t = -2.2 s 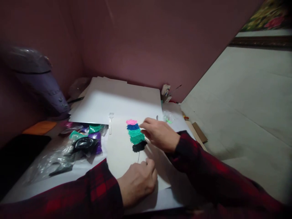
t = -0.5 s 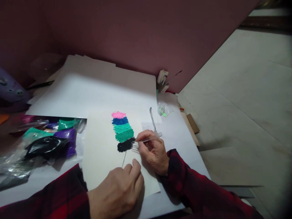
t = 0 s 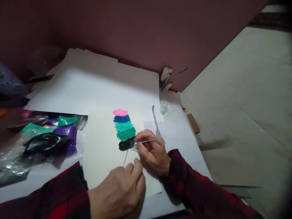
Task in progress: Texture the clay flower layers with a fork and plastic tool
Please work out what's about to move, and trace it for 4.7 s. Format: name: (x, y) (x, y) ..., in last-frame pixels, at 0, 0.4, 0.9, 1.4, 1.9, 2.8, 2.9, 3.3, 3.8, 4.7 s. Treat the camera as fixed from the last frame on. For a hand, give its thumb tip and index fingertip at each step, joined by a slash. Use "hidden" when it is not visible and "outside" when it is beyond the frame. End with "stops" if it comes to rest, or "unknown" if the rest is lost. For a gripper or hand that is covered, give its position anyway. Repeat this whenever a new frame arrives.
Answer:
clear plastic fork: (145, 142) (141, 143) (140, 142) (141, 142) (152, 144) (145, 141) (144, 142) (144, 144) (146, 144) (149, 143)
right hand: (140, 144)/(136, 141) (138, 146)/(133, 144) (138, 146)/(133, 144) (141, 144)/(136, 143) (149, 143)/(141, 139) (141, 142)/(141, 143) (140, 143)/(140, 144) (140, 143)/(139, 146) (140, 143)/(141, 146) (143, 142)/(143, 146)

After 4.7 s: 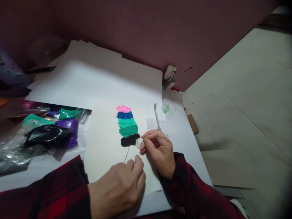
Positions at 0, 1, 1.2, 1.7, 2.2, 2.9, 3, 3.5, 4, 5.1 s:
right hand: (145, 139)/(145, 142) (147, 138)/(148, 141) (148, 137)/(149, 138) (150, 135)/(150, 137) (147, 138)/(148, 141) (146, 138)/(146, 139) (146, 138)/(147, 138) (147, 136)/(149, 138) (150, 135)/(151, 136) (147, 136)/(149, 138)

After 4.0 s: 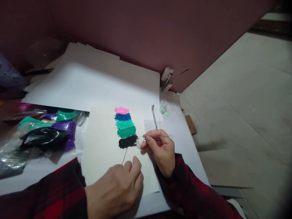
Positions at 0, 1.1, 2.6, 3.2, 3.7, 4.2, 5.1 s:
clear plastic fork: (154, 139) (153, 141) (147, 142) (148, 142) (151, 142) (158, 139) (145, 143)
right hand: (147, 136)/(148, 137) (145, 137)/(147, 140) (142, 142)/(141, 144) (142, 142)/(140, 145) (144, 141)/(143, 144) (152, 137)/(147, 137) (139, 145)/(134, 141)

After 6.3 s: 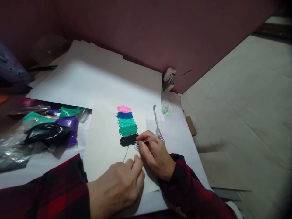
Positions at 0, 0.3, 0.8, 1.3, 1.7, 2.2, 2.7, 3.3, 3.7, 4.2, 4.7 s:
clear plastic fork: (146, 140) (150, 140) (147, 140) (151, 138) (148, 137) (155, 134) (147, 130) (145, 130) (146, 129) (150, 129) (148, 131)
right hand: (142, 143)/(138, 141) (142, 143)/(138, 140) (142, 143)/(137, 141) (144, 141)/(140, 139) (142, 140)/(139, 139) (147, 136)/(143, 134) (140, 133)/(137, 132) (139, 133)/(137, 133) (140, 132)/(138, 132) (143, 130)/(142, 130) (140, 132)/(139, 132)

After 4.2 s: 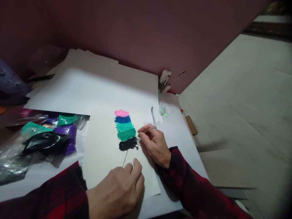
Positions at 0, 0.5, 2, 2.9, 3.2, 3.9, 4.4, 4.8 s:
clear plastic fork: (148, 131) (145, 134) (144, 136) (151, 135) (150, 135) (153, 135) (148, 135) (149, 136)
right hand: (141, 133)/(139, 134) (138, 136)/(136, 135) (137, 136)/(135, 137) (144, 131)/(143, 132) (143, 132)/(142, 133) (145, 131)/(145, 132) (140, 136)/(140, 136) (142, 135)/(142, 136)

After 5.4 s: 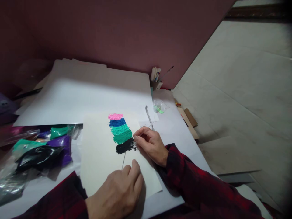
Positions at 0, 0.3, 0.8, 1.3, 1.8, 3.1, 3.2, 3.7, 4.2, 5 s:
clear plastic fork: (142, 136) (144, 136) (141, 137) (150, 132) (149, 139) (144, 135) (143, 136) (144, 135) (145, 134) (147, 132)
right hand: (135, 137)/(135, 138) (138, 136)/(138, 138) (134, 138)/(134, 140) (142, 134)/(139, 134) (143, 139)/(136, 136) (140, 139)/(135, 140) (139, 139)/(135, 141) (141, 138)/(135, 140) (141, 137)/(136, 138) (141, 134)/(139, 136)

